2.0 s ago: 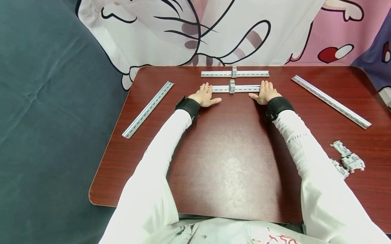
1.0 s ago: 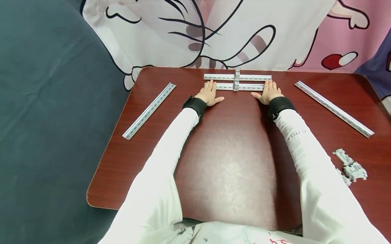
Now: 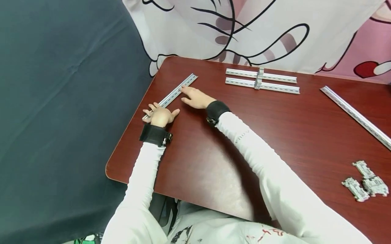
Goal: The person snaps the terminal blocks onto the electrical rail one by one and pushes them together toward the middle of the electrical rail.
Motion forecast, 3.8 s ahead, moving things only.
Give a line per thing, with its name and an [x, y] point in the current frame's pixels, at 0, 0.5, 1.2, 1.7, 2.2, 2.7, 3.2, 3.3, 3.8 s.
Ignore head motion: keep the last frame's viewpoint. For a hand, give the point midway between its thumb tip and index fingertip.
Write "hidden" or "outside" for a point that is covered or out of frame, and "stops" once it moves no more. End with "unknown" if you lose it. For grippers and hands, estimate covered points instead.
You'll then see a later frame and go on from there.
long slotted metal rail: [172, 96] [171, 97] [175, 101] [192, 102] [210, 107] [234, 111] [257, 119] [260, 121] [263, 127]
left hand: [162, 106] [160, 113] [160, 117] [171, 115] [186, 115] [206, 116] [223, 122] [225, 123] [223, 130]
right hand: [177, 94] [164, 99] [179, 98] unknown

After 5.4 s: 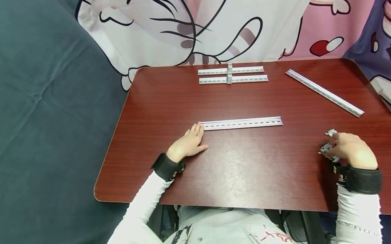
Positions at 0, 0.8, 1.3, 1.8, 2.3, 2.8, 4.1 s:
gray terminal block: hidden [236, 120] [208, 123] [205, 124] stops

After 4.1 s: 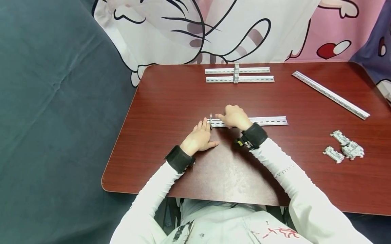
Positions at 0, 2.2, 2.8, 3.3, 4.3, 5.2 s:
gray terminal block: [334, 155] [314, 143] [246, 121] [220, 120] [217, 122] [215, 123]
right hand: [217, 121] [313, 145] [243, 122] [217, 121] stops

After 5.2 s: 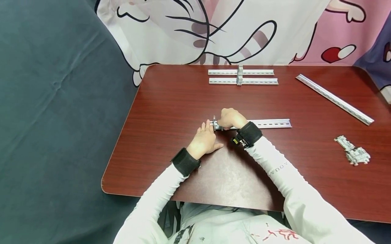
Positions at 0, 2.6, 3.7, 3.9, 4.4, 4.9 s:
gray terminal block: [345, 143] [324, 134] [280, 122] stops
right hand: [218, 125] [323, 133] [278, 122] stops

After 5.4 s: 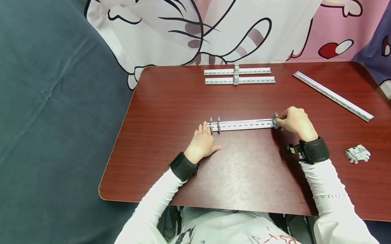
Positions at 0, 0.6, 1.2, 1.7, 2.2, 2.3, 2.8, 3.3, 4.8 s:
gray terminal block: [276, 121] [270, 121] [266, 121] [262, 122] [258, 122] [257, 122] [252, 122] [250, 122] [248, 123]
right hand: [273, 124] [268, 123] [265, 125] [261, 125] [256, 125] [255, 124] [250, 124] [248, 124] [215, 127]

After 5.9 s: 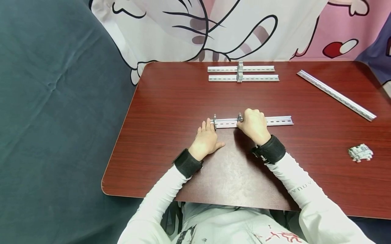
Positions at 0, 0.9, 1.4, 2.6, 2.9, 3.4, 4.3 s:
gray terminal block: [215, 122] [215, 122] [215, 122] [215, 122] [215, 120] [218, 120] [235, 119]
gray terminal block: [240, 119] [248, 118] [250, 118] [250, 121] [250, 121] [250, 121] hidden
right hand: [239, 124] [248, 124] [251, 124] [214, 124] [211, 126] [214, 125] [233, 125]

